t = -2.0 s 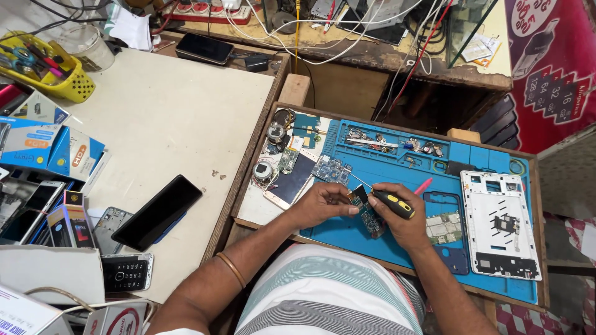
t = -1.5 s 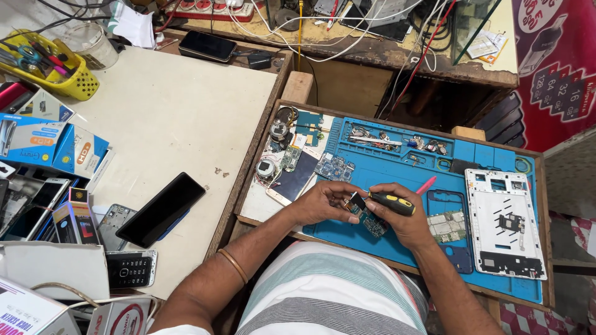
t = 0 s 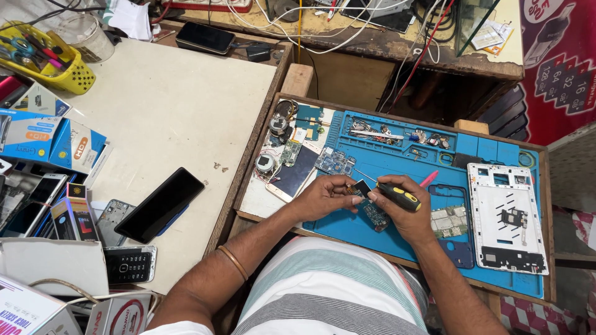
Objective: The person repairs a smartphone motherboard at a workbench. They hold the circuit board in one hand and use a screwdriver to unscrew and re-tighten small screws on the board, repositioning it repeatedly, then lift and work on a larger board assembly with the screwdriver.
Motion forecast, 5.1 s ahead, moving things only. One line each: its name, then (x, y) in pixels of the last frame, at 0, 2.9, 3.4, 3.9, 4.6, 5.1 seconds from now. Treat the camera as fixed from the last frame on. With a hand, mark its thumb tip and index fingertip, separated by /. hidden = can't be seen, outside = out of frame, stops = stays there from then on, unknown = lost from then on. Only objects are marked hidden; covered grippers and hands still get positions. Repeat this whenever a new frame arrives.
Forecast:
narrow teal phone motherboard: (372, 206) (366, 199) (364, 194) (369, 194) (371, 199) (368, 189)

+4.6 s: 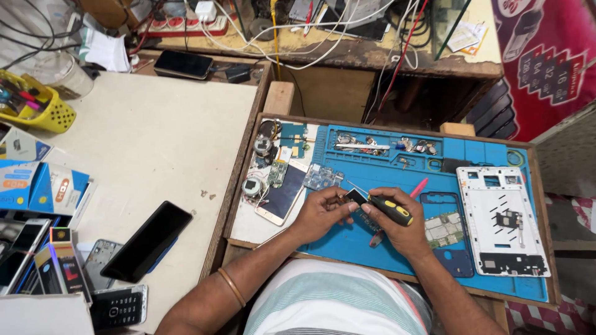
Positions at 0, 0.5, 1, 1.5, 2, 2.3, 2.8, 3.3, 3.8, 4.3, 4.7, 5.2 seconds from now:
narrow teal phone motherboard: (364, 209) (359, 199) (358, 189) (358, 186) (357, 184) (356, 184) (355, 182) (357, 182) (365, 193) (355, 183) stops
black and yellow screwdriver: (388, 208) (397, 202) (422, 203) (390, 219) (389, 225) (393, 225) (398, 218) (415, 209) (418, 202) (426, 217) (416, 217) (407, 222)
left hand: (352, 208)/(356, 200) (346, 201)/(347, 180) (344, 196)/(342, 178) (343, 194)/(341, 178) (343, 191)/(340, 177) (342, 191)/(340, 177) (341, 188)/(338, 175) (343, 189)/(341, 174) (348, 196)/(349, 180) (340, 192)/(337, 178) stops
right hand: (367, 210)/(370, 195) (376, 202)/(381, 188) (400, 194)/(409, 184) (372, 211)/(375, 200) (368, 218)/(369, 208) (372, 218)/(372, 208) (378, 209)/(379, 201) (397, 198)/(402, 186) (398, 191)/(398, 180) (407, 202)/(409, 196) (394, 206)/(401, 197) (390, 215)/(395, 199)

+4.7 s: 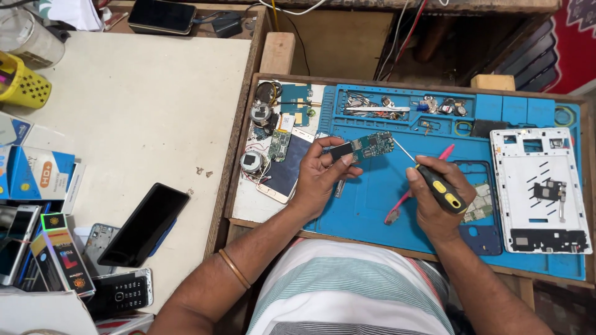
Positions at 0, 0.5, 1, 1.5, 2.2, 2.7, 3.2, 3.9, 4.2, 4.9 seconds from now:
narrow teal phone motherboard: (363, 148) (365, 150) (372, 148) (373, 146) (372, 142) (373, 148) (369, 150) (373, 154) stops
black and yellow screwdriver: (436, 184) (425, 190) (427, 190) (428, 187) (435, 175) (440, 185) (450, 191) (426, 170) stops
left hand: (347, 159)/(343, 142) (349, 160)/(345, 144) (357, 159)/(354, 143) (358, 156)/(358, 137) (357, 152)/(358, 134) (355, 154)/(354, 136) (349, 152)/(352, 138) (355, 152)/(359, 138) (355, 153)/(360, 140) (360, 166)/(361, 145)
right hand: (411, 173)/(419, 161) (407, 183)/(412, 165) (409, 179)/(418, 170) (411, 176)/(417, 169) (418, 166)/(423, 159) (420, 170)/(427, 166) (426, 178)/(429, 176) (393, 172)/(406, 146) (390, 175)/(401, 148) (392, 177)/(400, 152)

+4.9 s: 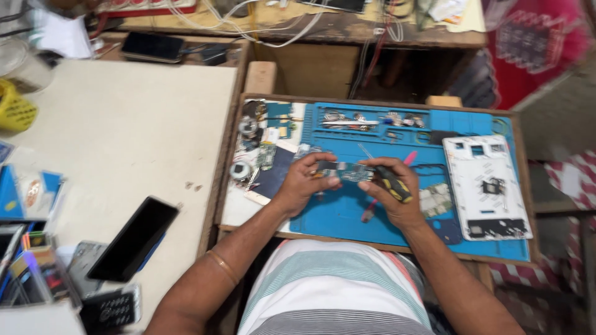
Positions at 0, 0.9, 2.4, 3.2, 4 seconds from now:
narrow teal phone motherboard: (346, 171) (337, 176) (337, 163) (340, 161) (340, 156)
black and yellow screwdriver: (389, 182) (382, 186) (386, 195) (394, 192) (396, 185)
left hand: (335, 179)/(335, 160) (330, 188)/(332, 167) (329, 168)/(329, 154) (330, 164)/(330, 149) (329, 164)/(330, 149)
right hand: (363, 187)/(369, 165) (355, 193)/(360, 170) (367, 184)/(370, 176) (374, 180)/(378, 172) (375, 179)/(379, 167)

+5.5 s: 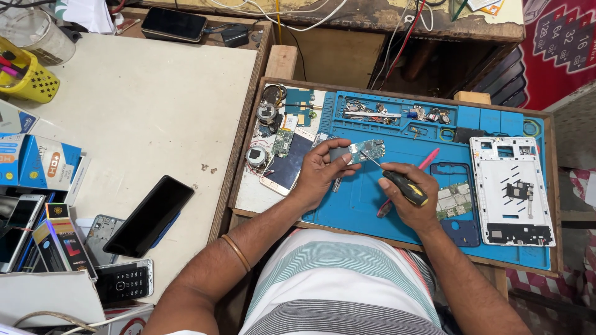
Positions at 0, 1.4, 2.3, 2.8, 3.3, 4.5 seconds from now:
narrow teal phone motherboard: (359, 153) (353, 149) (361, 161) (368, 182) (298, 131) (298, 131)
black and yellow screwdriver: (400, 184) (415, 184) (416, 188) (435, 181) (589, 236) (565, 206)
wooden tray with blue repair mat: (395, 172) (395, 172) (395, 172) (395, 172) (395, 172) (372, 156)
left hand: (347, 156)/(349, 143) (340, 151)/(344, 138) (350, 166)/(354, 150) (358, 191)/(365, 174) (334, 201)/(333, 177) (276, 193)/(286, 187)
right hand: (382, 182)/(385, 168) (395, 174)/(397, 167) (398, 176)/(401, 168) (418, 171)/(423, 159) (558, 214)/(571, 212) (534, 187)/(538, 181)

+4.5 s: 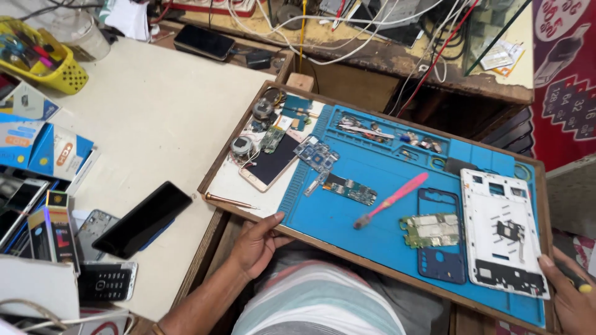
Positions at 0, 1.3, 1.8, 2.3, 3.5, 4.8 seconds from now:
black and yellow screwdriver: (574, 277) (567, 209) (518, 218) (484, 232) (534, 240) outside
wooden tray with blue repair mat: (382, 194) (367, 160) (340, 160) (330, 169) (360, 183) (398, 221)
wide blue circuit board: (317, 154) (317, 154) (317, 154) (317, 154) (317, 154) (337, 194)
left hand: (281, 215)/(291, 210) (253, 184)/(265, 181) (247, 187)/(267, 183) (239, 195)/(255, 190) (264, 215)/(284, 209) (333, 209)/(339, 174)
right hand: (543, 252)/(547, 247) (535, 197)/(541, 182) (496, 206)/(499, 195) (461, 219)/(469, 210) (501, 232)/(510, 216) (566, 256)/(589, 247)

